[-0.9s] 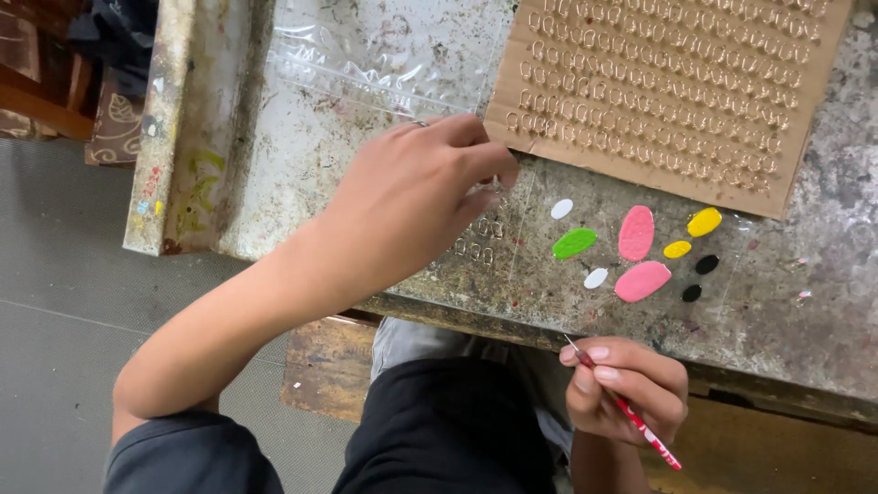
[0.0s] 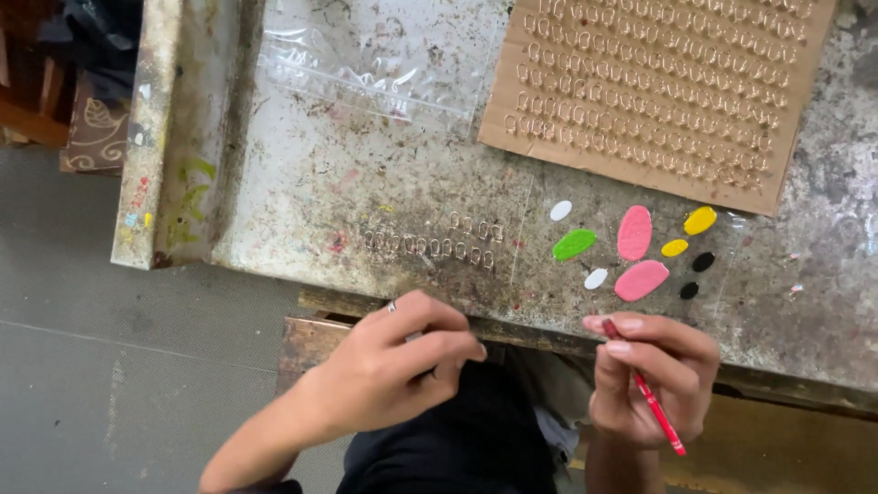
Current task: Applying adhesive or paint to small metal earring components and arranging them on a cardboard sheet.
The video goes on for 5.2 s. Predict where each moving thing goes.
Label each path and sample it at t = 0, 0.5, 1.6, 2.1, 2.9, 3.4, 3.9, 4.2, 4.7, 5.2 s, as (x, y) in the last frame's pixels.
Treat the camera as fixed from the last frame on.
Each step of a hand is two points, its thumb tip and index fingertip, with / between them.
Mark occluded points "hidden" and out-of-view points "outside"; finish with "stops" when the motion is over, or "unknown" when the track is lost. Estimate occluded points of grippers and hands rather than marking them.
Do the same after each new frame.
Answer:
red fine-tipped paintbrush: (641, 383) (631, 243) (547, 359) (539, 358) stops
left hand: (456, 345)/(478, 351) (467, 351)/(477, 352) (451, 317)/(455, 313) stops
right hand: (610, 345)/(620, 345) (590, 221)/(601, 218) (499, 332)/(511, 337) (495, 333)/(505, 336) (494, 337)/(507, 334) (493, 340)/(506, 337) (491, 343)/(503, 337) (490, 341)/(504, 336) stops

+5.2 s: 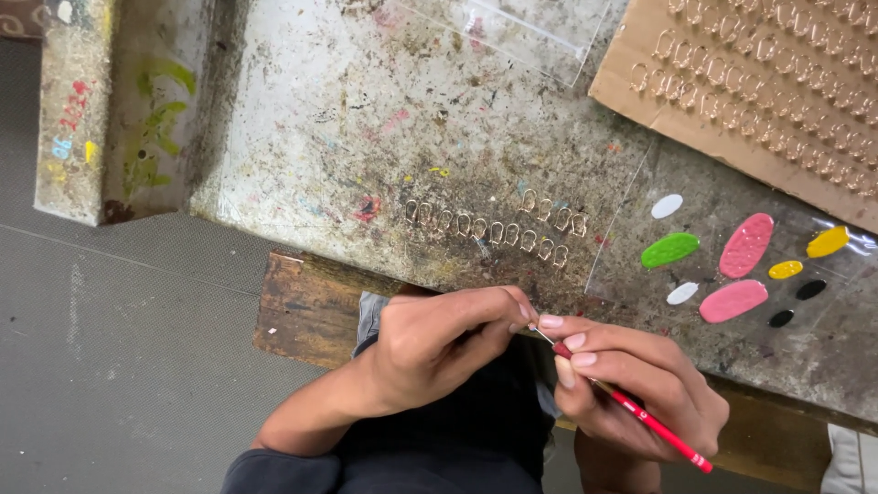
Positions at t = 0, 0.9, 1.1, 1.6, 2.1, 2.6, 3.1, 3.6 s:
red fine-tipped paintbrush: (623, 401) (621, 402) (619, 401) (636, 407) (652, 420) (719, 458) (828, 456) outside
small metal earring component: (532, 325) (530, 328) (529, 327) (528, 332) (532, 348) (536, 350) hidden hidden
left hand: (509, 322)/(519, 313) (506, 324)/(515, 314) (505, 323)/(517, 315) (504, 330)/(519, 318) (517, 332)/(533, 333) (517, 339)/(528, 343) (519, 202)/(515, 205) (532, 194)/(523, 188)
right hand: (566, 358)/(583, 360) (563, 359)/(582, 361) (562, 359)/(580, 361) (587, 369)/(598, 357) (609, 369)/(613, 366) outside/(731, 415) (845, 467)/(844, 424) (876, 491)/outside

